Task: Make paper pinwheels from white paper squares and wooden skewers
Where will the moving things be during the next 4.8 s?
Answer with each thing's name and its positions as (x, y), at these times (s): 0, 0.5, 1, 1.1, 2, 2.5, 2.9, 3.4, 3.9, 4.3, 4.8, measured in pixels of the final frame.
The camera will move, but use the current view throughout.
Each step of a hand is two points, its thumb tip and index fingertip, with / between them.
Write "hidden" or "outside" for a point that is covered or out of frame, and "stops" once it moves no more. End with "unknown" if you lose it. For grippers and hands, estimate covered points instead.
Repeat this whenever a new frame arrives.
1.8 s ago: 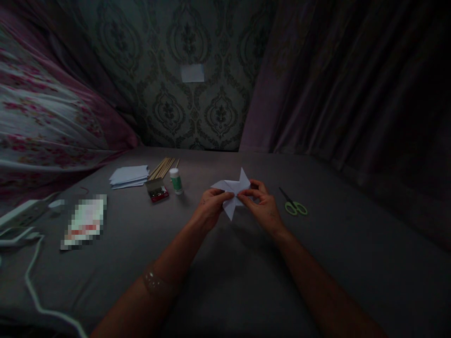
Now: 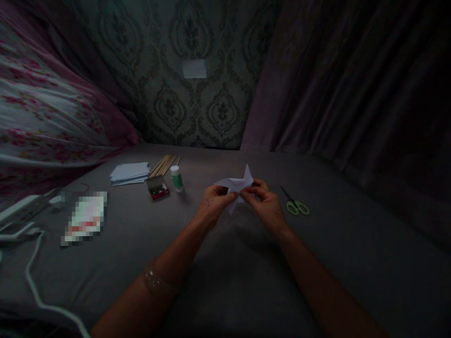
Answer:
white paper pinwheel: (238, 189) (239, 188) (241, 190) (241, 191) (237, 200) (236, 203) (235, 203) (236, 204) (235, 204) (235, 199) (236, 198)
left hand: (241, 195)/(240, 191) (244, 195)/(242, 190) (244, 196)/(241, 191) (243, 196)/(241, 191) (241, 202)/(238, 198) (239, 204)/(236, 202) (240, 206)/(235, 205) (239, 206)/(234, 206) (237, 206)/(233, 206) (237, 201)/(235, 199) (237, 198)/(234, 194)
right hand: (241, 192)/(241, 193) (242, 193)/(250, 189) (242, 194)/(242, 188) (241, 194)/(241, 190) (238, 199)/(238, 198) (237, 202)/(237, 202) (237, 203)/(237, 203) (236, 203)/(237, 204) (236, 203)/(236, 204) (239, 199)/(237, 198) (243, 197)/(242, 194)

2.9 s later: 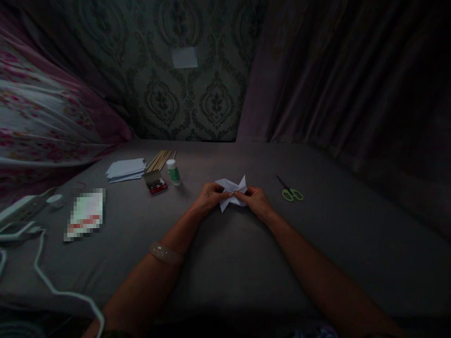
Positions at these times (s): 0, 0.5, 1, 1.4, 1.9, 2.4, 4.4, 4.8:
white paper pinwheel: (232, 193) (232, 194) (232, 194) (231, 189) (231, 188) (233, 186) (237, 184) (242, 181)
wooden skewer: hidden hidden hidden hidden hidden hidden (130, 107) (205, 152)
left hand: (236, 195)/(232, 195) (235, 195)/(230, 196) (234, 196)/(230, 197) (233, 191)/(231, 190) (232, 188)/(230, 184) (232, 188)/(231, 186) (148, 127)/(149, 130) (214, 170)/(208, 171)
right hand: (233, 193)/(234, 193) (233, 193)/(234, 194) (232, 193)/(233, 195) (235, 189)/(234, 189) (239, 186)/(238, 183) (237, 187)/(238, 187) (238, 183)/(238, 185) (243, 181)/(243, 181)

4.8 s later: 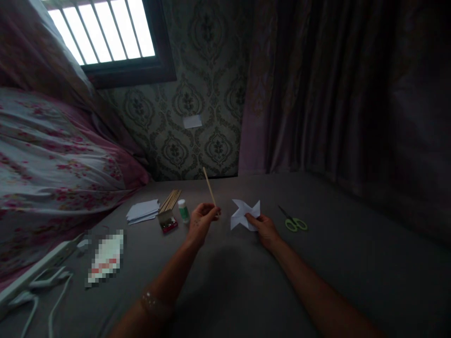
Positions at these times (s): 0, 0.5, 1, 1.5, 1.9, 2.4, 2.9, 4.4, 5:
white paper pinwheel: (245, 215) (256, 204) (265, 204) (267, 208) (270, 210) (272, 211) stops
wooden skewer: (211, 192) (227, 217) (238, 225) (246, 230) (250, 230) (254, 231) stops
left hand: (219, 208)/(214, 208) (233, 230)/(232, 226) (242, 241)/(240, 236) (246, 247)/(245, 244) (249, 249)/(246, 247) (250, 251)/(247, 250) (250, 252)/(247, 250) (249, 254)/(249, 252) (249, 254)/(250, 252)
right hand: (246, 215)/(247, 215) (257, 207)/(258, 207) (266, 206)/(265, 205) (267, 207)/(267, 207) (266, 206)/(268, 210) (267, 208)/(269, 211) (269, 209)/(270, 212) (267, 207)/(270, 213) (267, 206)/(272, 215)

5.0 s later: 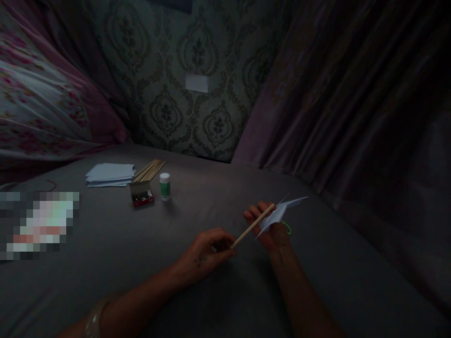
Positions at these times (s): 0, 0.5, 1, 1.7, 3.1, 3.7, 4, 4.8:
white paper pinwheel: (279, 212) (280, 213) (280, 213) (258, 198) (241, 186) (239, 185) (238, 186) (218, 220)
wooden skewer: (248, 231) (250, 231) (250, 231) (236, 225) (228, 223) (225, 223) (226, 225) (224, 262)
left hand: (235, 253)/(236, 251) (235, 254)/(235, 253) (234, 252)/(234, 252) (230, 243)/(227, 245) (232, 236)/(229, 232) (231, 237)/(222, 234) (229, 232)/(223, 227) (208, 221)/(206, 222)
right hand: (273, 207)/(271, 217) (274, 206)/(272, 216) (275, 206)/(271, 216) (259, 200)/(258, 201) (261, 196)/(248, 199) (227, 212)/(226, 211) (226, 212)/(226, 214) (228, 228)/(230, 239)

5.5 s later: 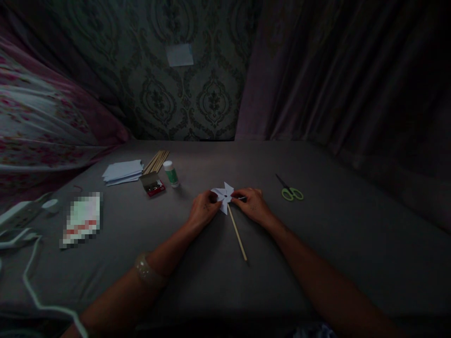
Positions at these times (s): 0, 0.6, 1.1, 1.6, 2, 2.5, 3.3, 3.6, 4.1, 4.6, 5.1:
white paper pinwheel: (225, 196) (226, 196) (225, 196) (226, 195) (226, 196) (226, 196) (226, 197) (226, 197) (226, 197) (226, 197) (226, 164)
wooden skewer: (237, 231) (237, 231) (237, 231) (237, 231) (237, 231) (237, 231) (237, 231) (237, 231) (237, 231) (236, 231) (232, 202)
left hand: (220, 202)/(219, 199) (220, 202)/(219, 197) (221, 201)/(223, 197) (225, 201)/(224, 197) (218, 193)/(218, 187) (220, 196)/(220, 188) (220, 197)/(221, 189) (220, 197)/(221, 190) (218, 195)/(220, 189) (205, 186)/(207, 187) (214, 188)/(215, 188)
right hand: (232, 200)/(230, 197) (231, 200)/(229, 195) (231, 200)/(225, 195) (231, 200)/(226, 196) (241, 192)/(236, 191) (239, 197)/(235, 196) (238, 197)/(231, 196) (235, 198)/(230, 196) (236, 195)/(235, 189) (230, 217)/(235, 224) (229, 193)/(230, 195)

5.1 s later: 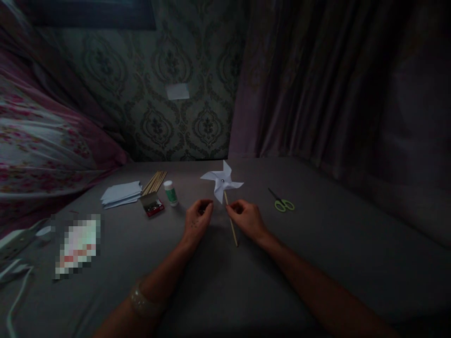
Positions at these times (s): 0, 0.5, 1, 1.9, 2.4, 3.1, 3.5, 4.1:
white paper pinwheel: (223, 181) (219, 156) (213, 152) (226, 158) (226, 158) (231, 158) stops
wooden skewer: (230, 216) (219, 190) (214, 189) (221, 193) stops
left hand: (214, 204)/(214, 204) (222, 208)/(224, 207) (218, 207)/(220, 205) (224, 212)/(225, 210) (225, 212)/(226, 211) (222, 211)/(223, 211) (219, 210)/(219, 210) (218, 210)/(218, 210)
right hand: (227, 207)/(228, 210) (218, 184)/(219, 188) (227, 166)/(227, 164) (227, 166)/(227, 168) (230, 166)/(230, 169) (235, 162)/(235, 159) (234, 162)/(237, 164) (238, 163)/(238, 166)

